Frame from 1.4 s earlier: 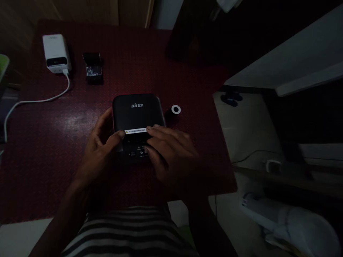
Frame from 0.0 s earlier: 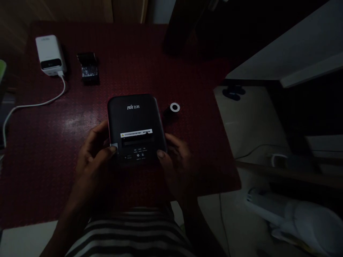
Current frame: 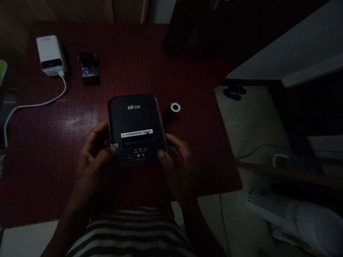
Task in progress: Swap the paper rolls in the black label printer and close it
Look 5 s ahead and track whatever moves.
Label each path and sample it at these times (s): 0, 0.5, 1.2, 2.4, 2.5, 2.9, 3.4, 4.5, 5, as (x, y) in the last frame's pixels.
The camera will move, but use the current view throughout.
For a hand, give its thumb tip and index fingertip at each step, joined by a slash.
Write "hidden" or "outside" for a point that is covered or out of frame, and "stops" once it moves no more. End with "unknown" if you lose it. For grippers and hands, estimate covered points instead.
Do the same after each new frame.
black label printer lid: (135, 117) (135, 117) (135, 117) (135, 117) (135, 117) (135, 117) (135, 117) (135, 117) (131, 85)
black-wrapped paper roll: (174, 110) (174, 110) (174, 110) (174, 110) (174, 110) (176, 110) (148, 124) (132, 126) (133, 128)
black-wrapped paper roll: hidden (135, 124) (131, 122) (175, 138) stops
left hand: (117, 143)/(111, 121) (117, 144)/(114, 124) (117, 145)/(111, 123) (116, 144)/(112, 124) (116, 143)/(112, 124) (117, 144)/(113, 123) (116, 144)/(112, 122) (116, 145)/(111, 123) (86, 74)/(100, 75)
right hand: (155, 150)/(161, 135) (159, 144)/(165, 128) (133, 127)/(125, 124) (181, 146)/(185, 130) (189, 131)/(190, 122) (170, 116)/(172, 107) (153, 133)/(141, 124) (137, 133)/(123, 140) (138, 140)/(132, 148)

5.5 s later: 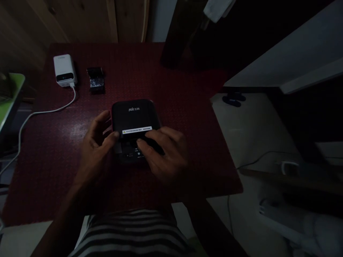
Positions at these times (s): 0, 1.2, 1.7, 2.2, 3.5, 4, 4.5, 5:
black label printer lid: (135, 118) (134, 93) stops
black-wrapped paper roll: (135, 129) (135, 129) (135, 129) (135, 129) (134, 123) (189, 94) (165, 108) (164, 109)
left hand: (121, 129)/(112, 112) (118, 145)/(115, 126) (119, 143)/(118, 126) (118, 144)/(115, 127) stops
right hand: (145, 141)/(136, 145) (166, 151)/(162, 144) (166, 150)/(162, 139) (167, 147)/(163, 137) (133, 115)/(126, 122) (180, 101)/(186, 91) (161, 113)/(162, 104) (169, 147)/(169, 136)

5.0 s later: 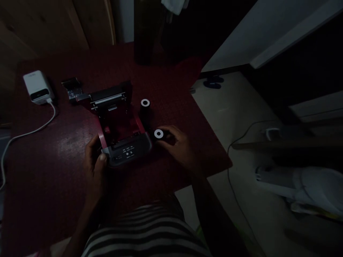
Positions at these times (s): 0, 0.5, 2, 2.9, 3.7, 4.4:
black label printer lid: (108, 96) (108, 96) (108, 96) (117, 122) (109, 98) (109, 98)
black-wrapped paper roll: (158, 135) (167, 146) (114, 132) hidden hidden hidden
left hand: (104, 151)/(100, 134) (105, 152)/(102, 136) (103, 151)/(103, 135) (107, 137)/(100, 124) (109, 149)/(102, 132) (108, 147)/(103, 130)
right hand: (158, 141)/(156, 131) (164, 150)/(154, 138) (122, 140)/(118, 149) (132, 146)/(120, 149) (144, 146)/(132, 146) (152, 144)/(147, 133)

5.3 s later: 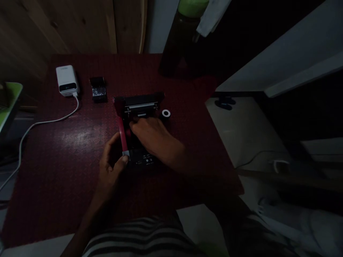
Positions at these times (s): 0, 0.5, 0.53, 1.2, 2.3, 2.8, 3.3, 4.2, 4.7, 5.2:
black label printer lid: (140, 104) (140, 104) (140, 104) (140, 104) (140, 104) (140, 104) (140, 104) (143, 114) (143, 127) (143, 128)
black-wrapped paper roll: (165, 116) (165, 116) (165, 116) (165, 116) (196, 128) (137, 131) (140, 132) (143, 139) stops
black-wrapped paper roll: (138, 132) (139, 128) (141, 129) (178, 143) stops
left hand: (128, 152)/(122, 132) (127, 151)/(122, 131) (127, 151)/(122, 131) (126, 151)/(120, 133) (126, 152)/(120, 132) (126, 152)/(120, 132) (127, 152)/(121, 132) (117, 101)/(122, 111) (131, 140)/(122, 123) (128, 141)/(122, 126)
right hand: (137, 127)/(131, 132) (144, 133)/(134, 129) (146, 134)/(137, 129) (172, 149)/(171, 139) (188, 134)/(178, 120) (143, 127)/(135, 130) (146, 132)/(131, 135) (157, 146)/(144, 153) (155, 152)/(143, 150) (156, 152)/(147, 142)

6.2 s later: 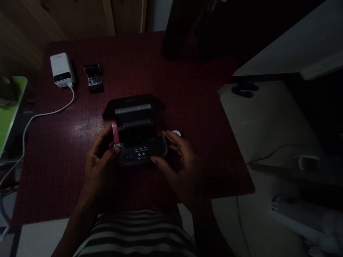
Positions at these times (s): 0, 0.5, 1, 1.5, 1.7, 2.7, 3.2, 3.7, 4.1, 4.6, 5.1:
black-wrapped paper roll: (136, 133) (136, 133) (133, 125) (163, 118) (190, 96) (170, 107) stops
black-wrapped paper roll: (176, 134) (176, 134) (176, 134) (176, 134) (176, 134) (174, 137) (135, 129) (137, 125) (135, 127) stops
left hand: (121, 144)/(116, 126) (119, 145)/(115, 126) (118, 146)/(113, 125) (119, 146)/(114, 125) (119, 145)/(114, 125) (121, 144)/(116, 127) (120, 146)/(115, 126) (120, 147)/(115, 127) (119, 146)/(115, 126) (102, 133)/(101, 114) (106, 117)/(108, 121)
right hand: (150, 155)/(161, 132) (144, 125)/(129, 126) (133, 121)/(126, 124) (162, 121)/(155, 114) (183, 104)/(189, 91) (174, 143)/(169, 132) (141, 128)/(130, 128) (137, 124)/(132, 129) (138, 134)/(130, 145) (140, 136)/(135, 145) (145, 149)/(139, 152)

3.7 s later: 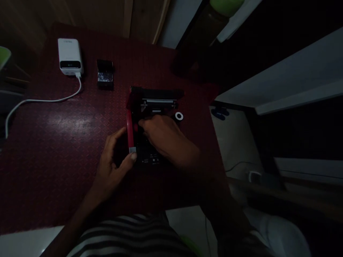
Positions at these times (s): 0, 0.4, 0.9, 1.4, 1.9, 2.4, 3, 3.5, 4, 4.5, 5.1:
black label printer lid: (156, 98) (156, 98) (156, 98) (157, 118) (153, 125) (158, 96) stops
black-wrapped paper roll: (146, 129) (148, 131) (147, 132) (147, 132) (147, 132) (147, 132) (147, 132) (147, 132) (144, 129) (191, 145) (176, 156)
left hand: (135, 150)/(128, 128) (135, 149)/(128, 128) (126, 135)/(120, 113) (138, 119)/(136, 124) (135, 138)/(127, 117) (135, 143)/(129, 124) (132, 149)/(130, 127) (132, 149)/(130, 128) (133, 152)/(127, 127) (135, 152)/(127, 126) (137, 138)/(125, 120)
right hand: (147, 129)/(140, 132) (153, 139)/(142, 149) (162, 143)/(154, 151) (164, 155)/(155, 158) (163, 154)/(157, 148) (169, 157)/(174, 142) (167, 162)/(172, 146) (177, 158)/(179, 144) (144, 128)/(136, 131) (190, 145)/(191, 134) (178, 165)/(176, 147)

